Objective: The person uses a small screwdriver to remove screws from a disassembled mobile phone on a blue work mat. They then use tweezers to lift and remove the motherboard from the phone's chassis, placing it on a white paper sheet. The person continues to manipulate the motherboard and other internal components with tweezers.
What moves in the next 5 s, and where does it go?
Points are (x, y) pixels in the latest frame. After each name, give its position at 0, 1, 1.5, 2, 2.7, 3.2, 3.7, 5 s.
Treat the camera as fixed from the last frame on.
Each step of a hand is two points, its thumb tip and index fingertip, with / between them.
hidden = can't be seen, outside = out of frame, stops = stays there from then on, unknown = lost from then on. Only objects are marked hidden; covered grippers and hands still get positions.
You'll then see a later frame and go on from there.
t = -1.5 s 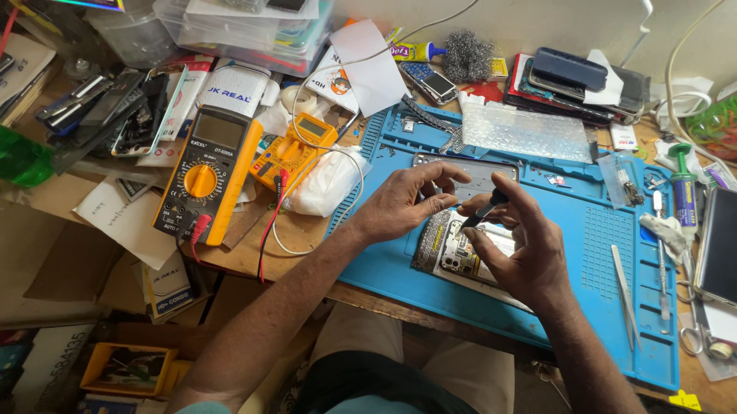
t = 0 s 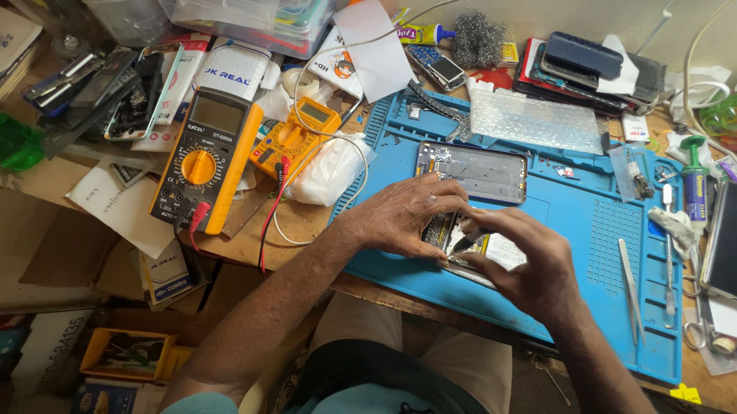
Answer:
small black screwdriver: (470, 238) (472, 245) (474, 240) (481, 241) (545, 218) (518, 252) (502, 247) (487, 242)
opened smartphone with exposed battery: (493, 251) (493, 265) (495, 257) (494, 263) (500, 264) (513, 262) (511, 262) (499, 266)
left hand: (439, 262)/(468, 213) (456, 260)/(494, 221) (459, 264)/(492, 221) (448, 258)/(485, 209) (463, 230)/(464, 221) (448, 263)/(481, 214) (446, 267)/(478, 219) (470, 261)/(504, 206)
right hand: (464, 259)/(473, 213) (466, 259)/(472, 217) (465, 257)/(479, 208) (464, 258)/(490, 202) (529, 229)/(620, 190) (503, 264)/(555, 223) (490, 262)/(529, 223) (484, 254)/(490, 210)

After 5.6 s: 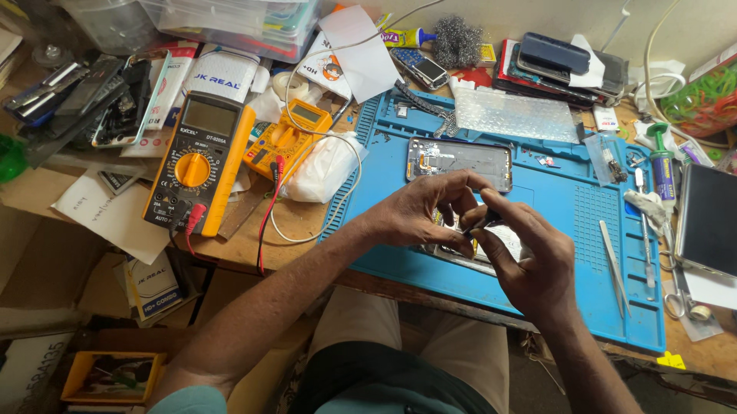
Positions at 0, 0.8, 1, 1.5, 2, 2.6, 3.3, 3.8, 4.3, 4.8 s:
small black screwdriver: (483, 221) (480, 218) (479, 223) (489, 218) (524, 184) (520, 233) (515, 235) (502, 233) (531, 224) (526, 232)
left hand: (468, 242)/(496, 193) (463, 242)/(492, 191) (456, 232)/(486, 187) (450, 198)/(467, 187) (459, 217)/(459, 209) (449, 257)/(475, 193) (442, 259)/(466, 196) (441, 260)/(469, 197) (450, 256)/(468, 230) (438, 258)/(464, 189)
right hand: (473, 236)/(485, 192) (465, 237)/(487, 189) (465, 241)/(495, 186) (476, 231)/(531, 172) (510, 197)/(593, 151) (507, 241)/(567, 201) (500, 244)/(553, 207) (489, 247)/(526, 200) (523, 233)/(588, 182) (513, 241)/(572, 200)

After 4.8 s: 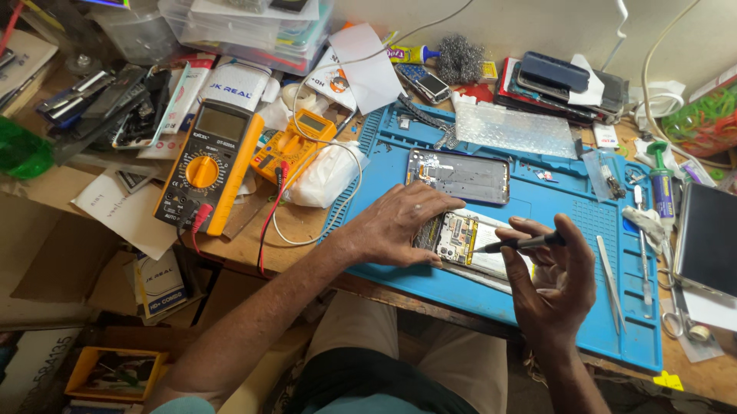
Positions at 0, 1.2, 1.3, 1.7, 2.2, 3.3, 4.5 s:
small black screwdriver: (518, 243) (471, 212) (476, 211) (489, 202) (472, 199) (459, 189) (472, 181)
opened smartphone with exposed battery: (489, 247) (471, 247) (471, 248) (475, 253) (472, 251) (477, 248) (478, 248)
left hand: (434, 266)/(461, 201) (428, 266)/(452, 197) (426, 266)/(452, 197) (431, 271)/(450, 196) (427, 269)/(449, 191) (430, 261)/(450, 186) (459, 204)/(476, 157)
right hand: (506, 251)/(561, 213) (464, 224)/(499, 167) (467, 225)/(504, 168) (480, 212)/(528, 161) (459, 211)/(493, 161) (468, 186)/(472, 151) (464, 193)/(480, 149)

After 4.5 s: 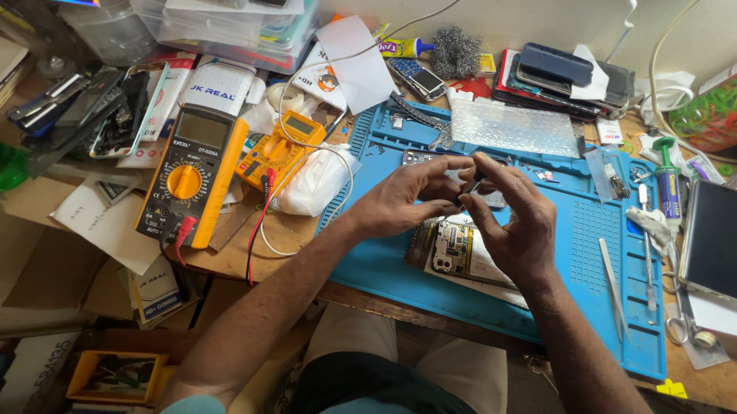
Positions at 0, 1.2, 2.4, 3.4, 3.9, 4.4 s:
small black screwdriver: (471, 190) (480, 190) (544, 162) (578, 187) (551, 247) (551, 247)
opened smartphone with exposed battery: (483, 256) (483, 256) (494, 259) (498, 266) (492, 260) (480, 263)
left hand: (458, 212)/(476, 162) (435, 218)/(440, 206) (434, 274)/(453, 224) (431, 271)/(453, 236) (420, 275)/(426, 244) (429, 283)/(423, 242)
right hand: (463, 201)/(480, 154) (471, 205)/(515, 147) (521, 168)/(600, 134) (565, 205)/(595, 147) (516, 305)/(529, 246) (490, 307)/(505, 256)

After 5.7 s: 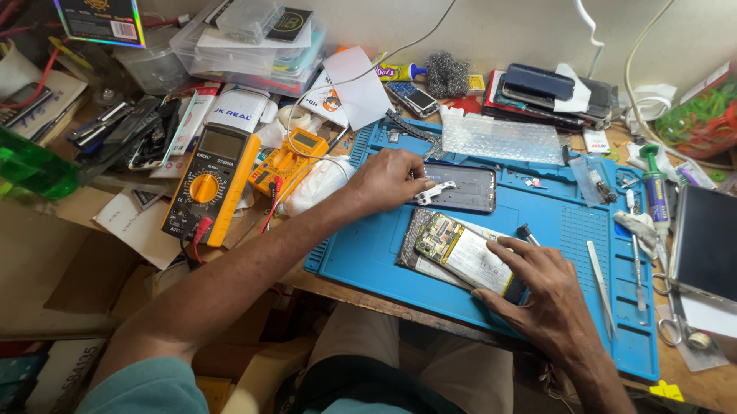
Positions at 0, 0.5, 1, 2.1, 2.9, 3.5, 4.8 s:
opened smartphone with exposed battery: (470, 256) (468, 243) (474, 197) (439, 252) (420, 243) (438, 252) (439, 253)
left hand: (433, 184)/(420, 182) (411, 229)/(425, 212) (426, 180)/(430, 165) (402, 265)/(411, 221) (401, 265)/(410, 225) stops
right hand: (480, 299)/(491, 247) (494, 272)/(493, 237) (507, 195)/(495, 202) (440, 230)/(429, 201) (435, 226)/(424, 209) (440, 228)/(433, 202) (441, 243)/(420, 216)

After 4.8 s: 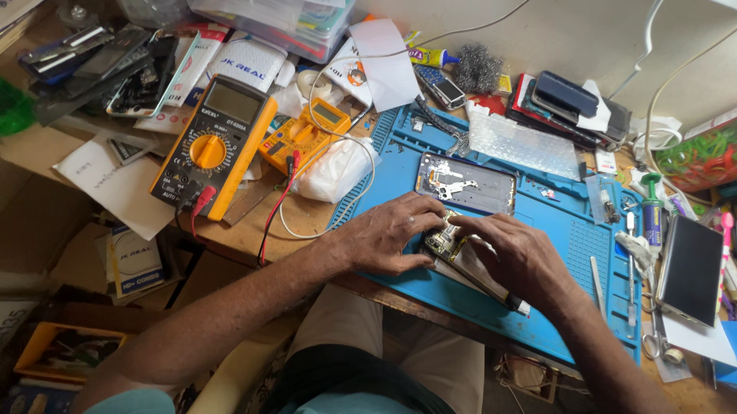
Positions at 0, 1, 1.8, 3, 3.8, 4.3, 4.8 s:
opened smartphone with exposed battery: (470, 258) (477, 254) (464, 266) (462, 250) (458, 262) stops
left hand: (428, 266)/(443, 228) (446, 240)/(438, 184) (418, 226)/(489, 247) (419, 211)/(486, 225) (427, 226)/(473, 236) stops
right hand: (469, 246)/(454, 217) (478, 291)/(494, 225) (496, 248)/(499, 209) (508, 254)/(508, 234) (467, 243)/(466, 201) (466, 244)/(468, 197) (465, 254)/(469, 220)

